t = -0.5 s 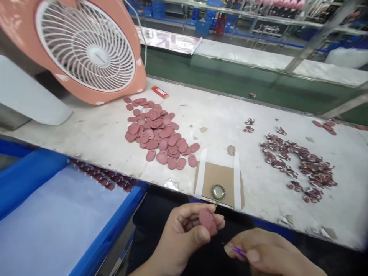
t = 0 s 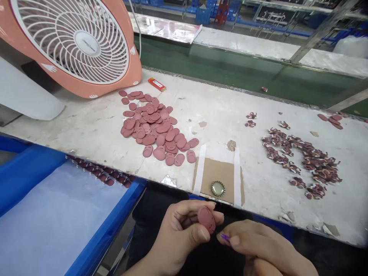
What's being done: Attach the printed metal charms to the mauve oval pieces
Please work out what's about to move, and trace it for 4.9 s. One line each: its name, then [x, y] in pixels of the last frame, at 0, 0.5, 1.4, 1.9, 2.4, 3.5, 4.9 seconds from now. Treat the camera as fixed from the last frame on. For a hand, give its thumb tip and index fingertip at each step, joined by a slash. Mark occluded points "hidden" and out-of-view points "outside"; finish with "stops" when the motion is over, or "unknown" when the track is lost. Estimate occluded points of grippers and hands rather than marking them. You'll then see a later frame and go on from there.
wooden applicator stick with purple tip: hidden hidden hidden [283, 224] [280, 209] hidden [335, 268]
mauve oval piece: [206, 219] [202, 214] [205, 209] [202, 207] [203, 205] hidden hidden
printed metal charm: [293, 169] [293, 169] [293, 169] [293, 169] [293, 169] [293, 169] [265, 229]
left hand: [211, 229]/[210, 206] [205, 223]/[205, 203] [208, 217]/[207, 198] [205, 214]/[205, 197] [206, 210]/[206, 195] unknown

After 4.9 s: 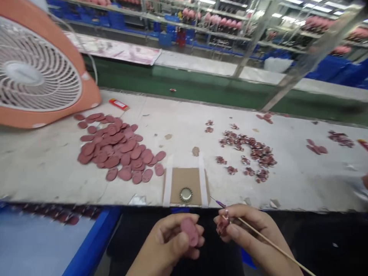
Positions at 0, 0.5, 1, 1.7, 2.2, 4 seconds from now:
wooden applicator stick with purple tip: [262, 236] [227, 240] [221, 239] [213, 244] [211, 242] [197, 232]
mauve oval piece: hidden [184, 239] [181, 234] [179, 232] [177, 230] [156, 229]
printed metal charm: [223, 222] [198, 234] [192, 233] [186, 236] [184, 234] [166, 243]
right hand: [226, 223]/[222, 216] [200, 237]/[195, 231] [195, 232]/[186, 230] [190, 235]/[184, 239] [188, 230]/[180, 233] [183, 237]/[173, 224]

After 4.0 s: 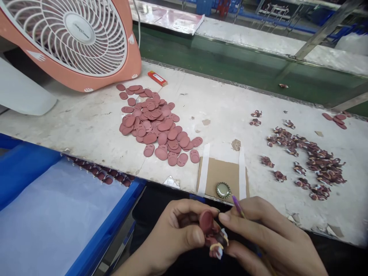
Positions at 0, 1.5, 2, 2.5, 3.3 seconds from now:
wooden applicator stick with purple tip: [256, 242] hidden hidden [262, 221] [279, 224]
mauve oval piece: [206, 223] [110, 188] [111, 187] hidden hidden
printed metal charm: [217, 242] [107, 184] [106, 182] hidden hidden
mauve oval piece: [173, 159] [173, 159] [173, 159] [170, 166] [202, 201]
left hand: [207, 237]/[217, 216] [112, 187]/[108, 184] [108, 184]/[104, 183] [170, 187]/[178, 174] [208, 200]/[200, 188]

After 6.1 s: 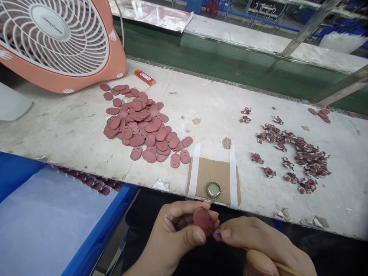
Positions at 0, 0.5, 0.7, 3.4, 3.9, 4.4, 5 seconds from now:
wooden applicator stick with purple tip: [294, 221] [296, 204] [296, 202] [319, 248] [273, 250] [263, 246] [261, 252]
mauve oval piece: [203, 222] [198, 214] [200, 214] hidden [211, 233] [209, 232] [208, 231]
printed metal charm: [269, 172] [269, 172] [269, 172] [285, 207] [244, 235] [224, 226] [218, 230]
left hand: [210, 231]/[206, 208] [204, 219]/[200, 201] [204, 221]/[202, 201] unknown

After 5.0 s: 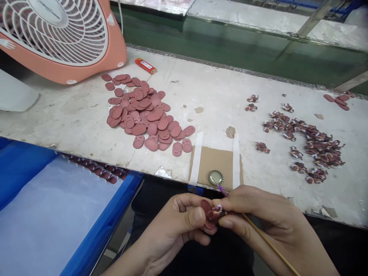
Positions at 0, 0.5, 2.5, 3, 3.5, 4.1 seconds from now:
wooden applicator stick with purple tip: [260, 233] [256, 232] hidden [246, 238] [263, 235] [256, 244]
mauve oval piece: [207, 213] [206, 210] [201, 214] [201, 210] [201, 212] [199, 214]
printed metal charm: [217, 212] [214, 208] [210, 229] [209, 222] [207, 212] [205, 213]
left hand: [209, 210]/[212, 212] [205, 203]/[210, 211] [201, 219]/[207, 212] [201, 213]/[208, 208] [194, 205]/[206, 205] [193, 207]/[200, 210]

